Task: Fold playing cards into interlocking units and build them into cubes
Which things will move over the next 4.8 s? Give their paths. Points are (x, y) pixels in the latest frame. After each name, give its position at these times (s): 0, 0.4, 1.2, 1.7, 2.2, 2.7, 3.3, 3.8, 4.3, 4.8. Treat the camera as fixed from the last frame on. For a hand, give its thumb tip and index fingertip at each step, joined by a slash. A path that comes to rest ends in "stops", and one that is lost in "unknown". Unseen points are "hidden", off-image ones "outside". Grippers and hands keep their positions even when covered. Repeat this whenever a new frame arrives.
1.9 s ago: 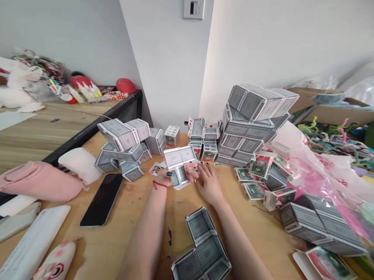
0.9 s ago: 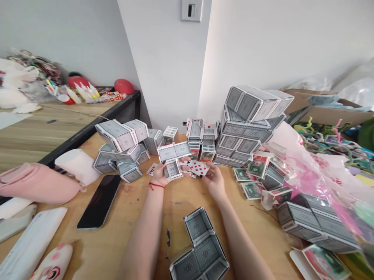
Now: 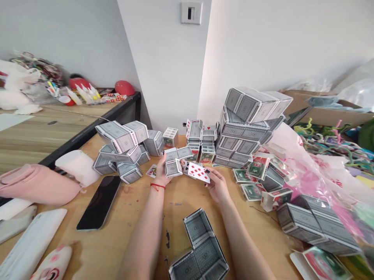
L-shaped folded gray card assembly: (176, 159) (181, 163) (183, 164) (191, 174) (189, 179) stops
red diamonds playing card: (199, 172) (199, 170) (203, 171) (207, 171) (207, 171) (203, 173) stops
left hand: (166, 152)/(177, 148) (173, 156)/(180, 150) (177, 160)/(182, 151) (184, 162)/(188, 159) (187, 165)/(189, 161) (186, 163)/(187, 160) (186, 164)/(186, 161) (187, 165)/(187, 162) (187, 165)/(189, 162) (192, 172)/(191, 163)
right hand: (208, 173)/(206, 169) (209, 172)/(208, 172) (213, 170)/(213, 170) (218, 169)/(219, 170) (220, 170)/(221, 172) (214, 172)/(214, 173) (214, 174)/(214, 175) (214, 175)/(215, 176) (215, 174)/(213, 176) (213, 172)/(213, 170)

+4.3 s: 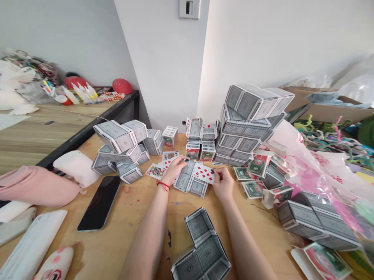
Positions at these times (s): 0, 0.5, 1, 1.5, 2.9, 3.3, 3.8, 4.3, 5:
L-shaped folded gray card assembly: (190, 179) (190, 180) (191, 181) (191, 182) (199, 184) (198, 184) (198, 184) (197, 184) (195, 186)
left hand: (187, 164)/(190, 161) (193, 171)/(191, 162) (194, 171)/(192, 162) (195, 169)/(193, 163) (193, 171)/(198, 169) (193, 170)/(198, 169) (194, 171)/(198, 170) (194, 171)/(198, 169) (198, 169)/(198, 167)
right hand: (216, 173)/(214, 174) (214, 170)/(214, 169) (208, 171)/(206, 171) (205, 172)/(204, 180) (208, 173)/(210, 179) (209, 172)/(209, 178) (208, 173)/(211, 181) (206, 173)/(210, 181) (204, 174)/(209, 184)

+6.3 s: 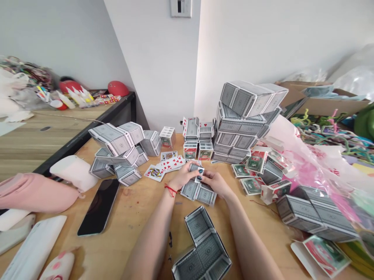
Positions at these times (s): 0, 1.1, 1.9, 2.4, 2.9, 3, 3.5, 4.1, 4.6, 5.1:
L-shaped folded gray card assembly: (198, 187) (197, 189) (198, 188) (198, 182) (199, 182) (198, 182) (198, 184) (205, 185) (214, 190) (221, 193)
red hearts playing card: (175, 163) (175, 163) (175, 163) (179, 163) (173, 162) (173, 159) (181, 163) (183, 170) stops
left hand: (200, 173)/(199, 168) (204, 174)/(202, 169) (200, 166)/(200, 168) (183, 166)/(181, 158) (174, 157)/(169, 149) (171, 155)/(168, 149) (179, 157)/(178, 153) (184, 160)/(185, 159) (184, 160)/(185, 162) (182, 159)/(182, 162)
right hand: (199, 178)/(198, 179) (197, 180)/(198, 185) (198, 179)/(204, 186) (202, 174)/(202, 179) (203, 173)/(201, 178) (202, 174)/(201, 178) (201, 177)/(200, 171) (208, 182)/(209, 177) (216, 183)/(215, 180) (219, 177)/(218, 179)

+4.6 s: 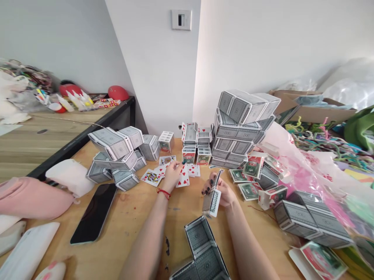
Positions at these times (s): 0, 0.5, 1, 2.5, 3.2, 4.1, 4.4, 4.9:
L-shaped folded gray card assembly: (212, 194) (219, 198) (198, 188) (198, 193) (201, 195) stops
red hearts playing card: (182, 176) (182, 174) (189, 164) (188, 170) (192, 171) stops
left hand: (183, 164)/(183, 166) (180, 164)/(180, 166) (181, 158)/(179, 158) (181, 164)/(184, 162) (185, 163)/(188, 165) (195, 173)/(194, 177) (198, 176)/(196, 178) (196, 177)/(194, 178)
right hand: (215, 188)/(214, 185) (218, 182)/(216, 184) (204, 182)/(203, 174) stops

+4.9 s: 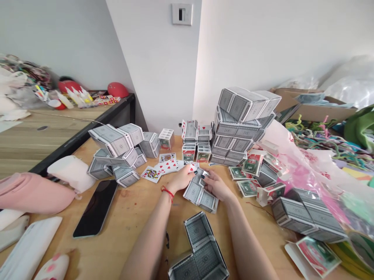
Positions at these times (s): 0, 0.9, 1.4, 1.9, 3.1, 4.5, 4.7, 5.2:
L-shaped folded gray card assembly: (200, 192) (199, 188) (196, 186) (195, 188) (194, 191) (198, 185) stops
left hand: (195, 174)/(193, 175) (190, 169)/(193, 171) (191, 171)/(191, 169) (193, 171)/(194, 168) (196, 171)/(195, 172) (186, 164)/(186, 168) (183, 161)/(182, 166) (182, 161)/(181, 165)
right hand: (203, 177)/(201, 171) (201, 178)/(201, 178) (201, 175)/(201, 178) (202, 178)/(199, 169) (201, 182)/(201, 168) (203, 174)/(201, 173) stops

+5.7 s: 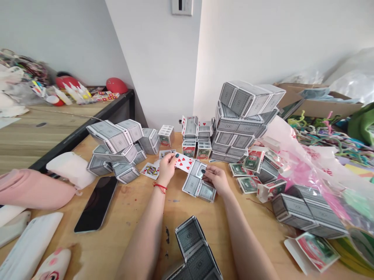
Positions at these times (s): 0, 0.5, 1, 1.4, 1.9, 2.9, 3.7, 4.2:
left hand: (179, 157)/(179, 158) (177, 156)/(178, 157) (178, 156)/(178, 159) (179, 156)/(179, 159) (180, 158)/(179, 163) (190, 161)/(189, 165) (192, 163)/(189, 168) (192, 164)/(191, 166)

